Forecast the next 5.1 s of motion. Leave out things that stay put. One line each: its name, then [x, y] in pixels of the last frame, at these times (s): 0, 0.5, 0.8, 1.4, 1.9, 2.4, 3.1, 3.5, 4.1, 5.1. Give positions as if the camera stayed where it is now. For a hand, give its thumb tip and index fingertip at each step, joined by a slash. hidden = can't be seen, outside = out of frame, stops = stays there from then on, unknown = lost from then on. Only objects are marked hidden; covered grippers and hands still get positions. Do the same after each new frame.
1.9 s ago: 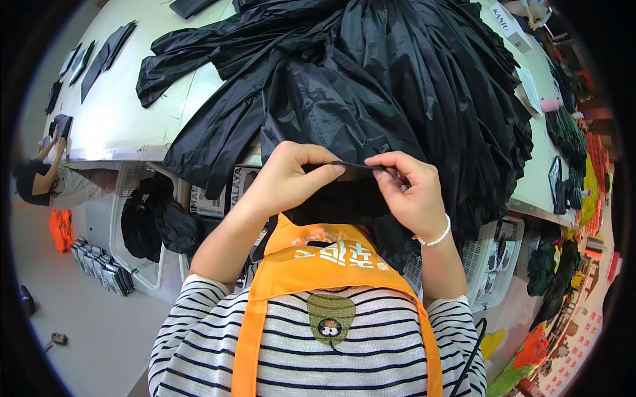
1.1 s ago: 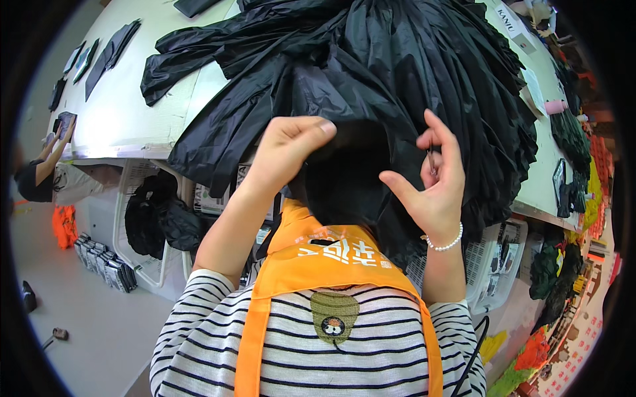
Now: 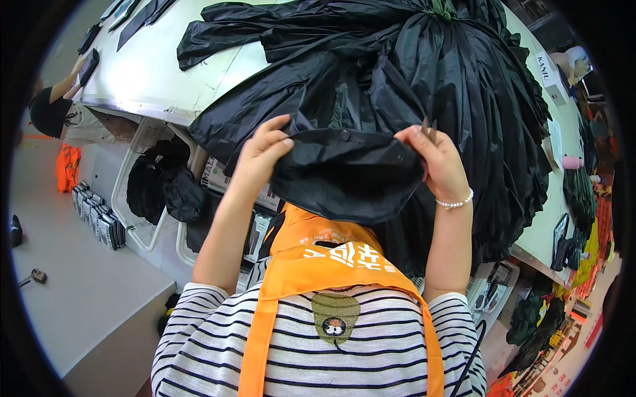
small metal thread snips: [429, 130] [357, 159] [359, 158] [312, 140] [338, 141] [394, 113] [398, 146] [398, 139] [398, 128] hidden
black nylon garment piece: [346, 149] [335, 145] [329, 152] hidden hidden hidden hidden hidden hidden hidden
black nylon garment piece: [243, 109] [243, 109] [264, 109] [245, 135] [285, 127] [298, 136] [386, 146] [358, 162] hidden hidden
black nylon garment piece: hidden hidden hidden hidden [225, 108] [225, 108] [225, 108] [253, 96] [287, 93] [330, 103]
left hand: [291, 147]/[297, 145] [331, 170]/[330, 166] [220, 151]/[215, 156] [283, 159]/[269, 134] [296, 153]/[295, 146] [239, 144]/[239, 127] [379, 239]/[387, 212] [283, 142]/[267, 124] [301, 140]/[301, 116] [330, 126]/[337, 125]
right hand: [407, 129]/[394, 137] [361, 157]/[355, 146] [365, 159]/[357, 149] [289, 144]/[286, 147] [311, 141]/[315, 143] [367, 107]/[356, 109] [376, 156]/[365, 148] [368, 149]/[363, 147] [371, 129]/[375, 130] [376, 125]/[376, 133]

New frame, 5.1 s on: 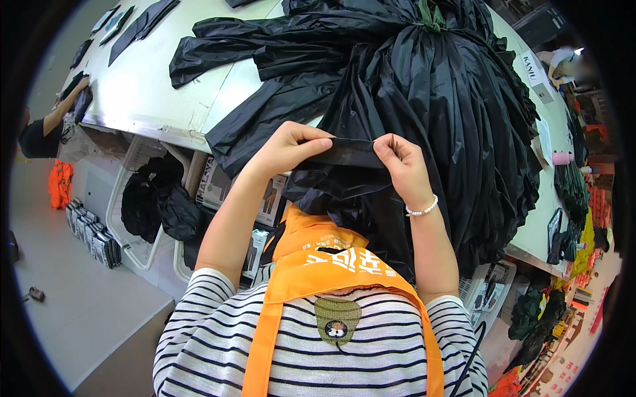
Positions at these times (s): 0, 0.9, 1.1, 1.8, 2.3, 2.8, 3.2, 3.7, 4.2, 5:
small metal thread snips: hidden [397, 140] [384, 154] [376, 150] [374, 149] [374, 146] [398, 177] [398, 142] [362, 159] [313, 184]
black nylon garment piece: [350, 149] [360, 144] [361, 143] [359, 145] [358, 145] [357, 149] [365, 143] [350, 166] [332, 170] hidden
black nylon garment piece: [260, 119] [260, 119] [260, 119] [260, 119] [260, 119] [260, 119] [260, 119] [260, 119] [266, 117] [290, 114]
left hand: [329, 146]/[335, 144] [348, 127]/[355, 134] [349, 125]/[357, 134] [347, 139]/[353, 146] [348, 136]/[355, 144] [350, 139]/[351, 147] [343, 151]/[347, 141] [383, 229]/[388, 222] [228, 149]/[212, 147] [243, 140]/[257, 147]
right hand: [374, 145]/[373, 152] [383, 138]/[393, 128] [386, 152]/[392, 149] [374, 155]/[381, 149] [372, 156]/[380, 148] [374, 152]/[383, 143] [389, 159]/[395, 156] [370, 140]/[368, 129] [351, 163]/[348, 159] [288, 191]/[304, 171]

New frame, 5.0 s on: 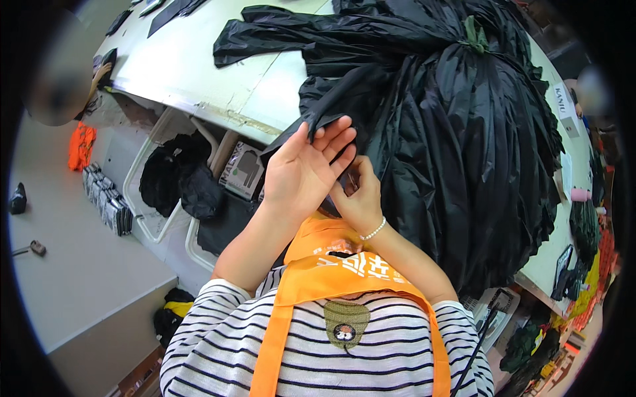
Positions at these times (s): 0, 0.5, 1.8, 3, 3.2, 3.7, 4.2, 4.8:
small metal thread snips: [352, 180] hidden [435, 180] [441, 205] [429, 227] [401, 206] [386, 194] [428, 162]
black nylon garment piece: [338, 109] [379, 117] [388, 168] [391, 170] [388, 170] [366, 186] [367, 179] hidden
black nylon garment piece: hidden hidden [337, 104] [337, 104] [337, 104] [337, 104] [343, 103] [402, 135]
left hand: [298, 124]/[313, 133] [392, 160]/[409, 135] [400, 177]/[399, 171] [379, 168]/[386, 163] [368, 174]/[370, 175] [415, 266]/[419, 260] [318, 122]/[305, 115] [389, 153]/[378, 124]
right hand: [327, 183]/[345, 166] [403, 176]/[398, 172] [424, 177]/[428, 172] [426, 194]/[433, 192] [426, 202]/[431, 204] [371, 145]/[369, 138] [388, 199]/[389, 188] [414, 153]/[410, 162]

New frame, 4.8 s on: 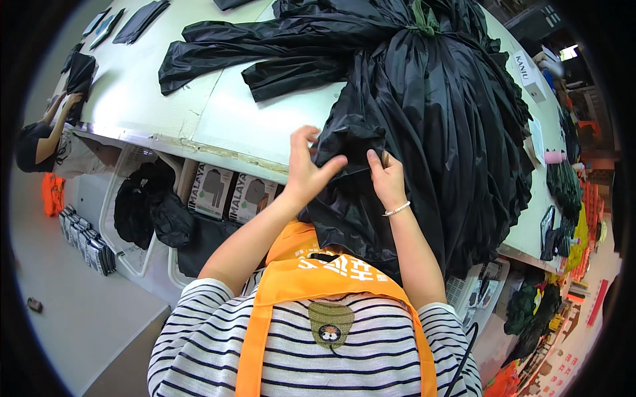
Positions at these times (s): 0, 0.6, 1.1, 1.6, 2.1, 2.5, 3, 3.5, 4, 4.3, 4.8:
small metal thread snips: [385, 160] [382, 151] [380, 143] [388, 141] [371, 154] [382, 141] [364, 142] [355, 146] [362, 139] [387, 138] [371, 144]
black nylon garment piece: [351, 139] [333, 144] [331, 145] [340, 144] [339, 144] [338, 140] [339, 143] [354, 144] [360, 138] [358, 140] [348, 142]
left hand: [342, 159]/[325, 131] [306, 141]/[310, 134] [298, 139]/[319, 125] [340, 142]/[340, 143] [348, 140]/[348, 142] [339, 128]/[342, 127] [343, 127]/[345, 126] [343, 130]/[344, 134] [348, 135]/[351, 140] [352, 130]/[355, 135] [354, 129]/[354, 133]
right hand: [368, 153]/[366, 163] [366, 164]/[373, 144] [358, 149]/[353, 147] [362, 142]/[363, 133] [358, 146]/[362, 143] [368, 135]/[373, 132] [362, 146]/[371, 137] [362, 150]/[365, 146] [368, 146]/[371, 144] [378, 145]/[393, 135] [369, 148]/[378, 144]

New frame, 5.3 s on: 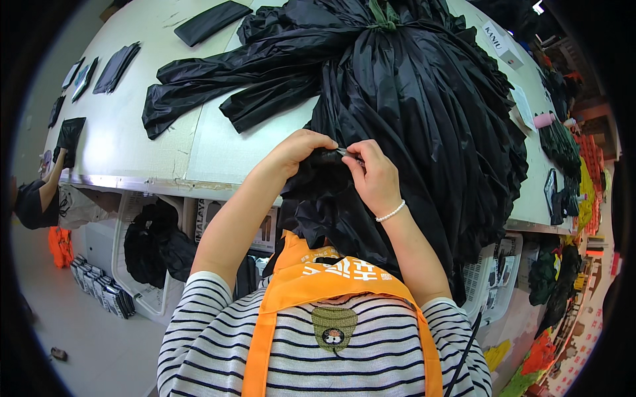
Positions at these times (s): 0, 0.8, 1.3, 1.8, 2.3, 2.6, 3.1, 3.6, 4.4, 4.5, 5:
small metal thread snips: [349, 154] [358, 198] [360, 171] [355, 173] [350, 176] [347, 177] [350, 160] [352, 142] hidden hidden hidden
black nylon garment piece: [326, 159] [328, 159] [305, 174] [335, 187] hidden hidden hidden hidden hidden hidden hidden
black nylon garment piece: [266, 101] [266, 101] [266, 101] [266, 101] [317, 149] [314, 155] [313, 144] [322, 153] [346, 175] hidden hidden
black nylon garment piece: [191, 96] [191, 96] [191, 96] [191, 96] [191, 96] [191, 96] [191, 96] [191, 96] [191, 96] [191, 96] [197, 134]
left hand: [330, 144]/[335, 146] [309, 182]/[304, 179] [340, 217]/[342, 207] [295, 167]/[286, 159] [295, 162]/[297, 161] [285, 156]/[290, 155] [305, 158]/[294, 141] [316, 147]/[320, 148] [348, 220]/[350, 210] [276, 174]/[269, 164] [193, 143]/[187, 135]
right hand: [347, 158]/[354, 153] [353, 179]/[364, 187] [344, 169]/[345, 161] [340, 180]/[344, 182] [345, 185]/[349, 174] [334, 187]/[340, 168] [344, 172]/[348, 152] [334, 151]/[332, 146] [341, 173]/[339, 171] [345, 177]/[342, 172] [343, 170]/[340, 166]

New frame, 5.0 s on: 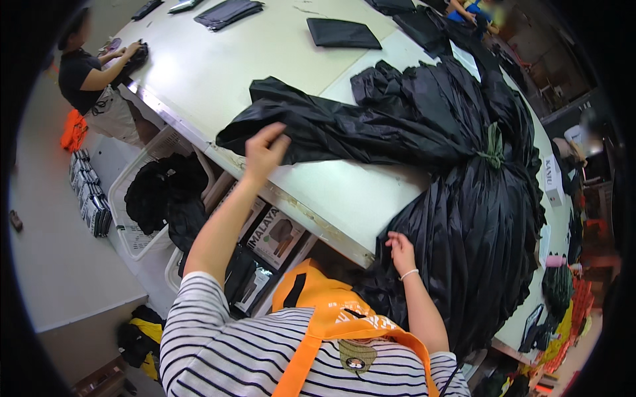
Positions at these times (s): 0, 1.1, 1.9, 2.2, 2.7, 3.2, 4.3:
small metal thread snips: hidden [459, 258] [442, 294] [451, 297] [399, 263] [410, 255] hidden
black nylon garment piece: [283, 134] [381, 244] [399, 251] [390, 256] [390, 286] [380, 284] [384, 242]
black nylon garment piece: [313, 107] [313, 107] [313, 107] [313, 107] [313, 107] [313, 107] [320, 174]
left hand: [285, 144]/[282, 133] [367, 239]/[364, 239] [380, 251]/[384, 246] [363, 240]/[366, 225] [365, 296]/[371, 237] [346, 275]/[353, 237] [312, 191]/[318, 187]
right hand: [392, 239]/[390, 233] [441, 256]/[440, 252] [428, 285]/[436, 281] [435, 290]/[444, 282] [389, 272]/[391, 255] [394, 259]/[392, 270] [395, 271]/[399, 260]

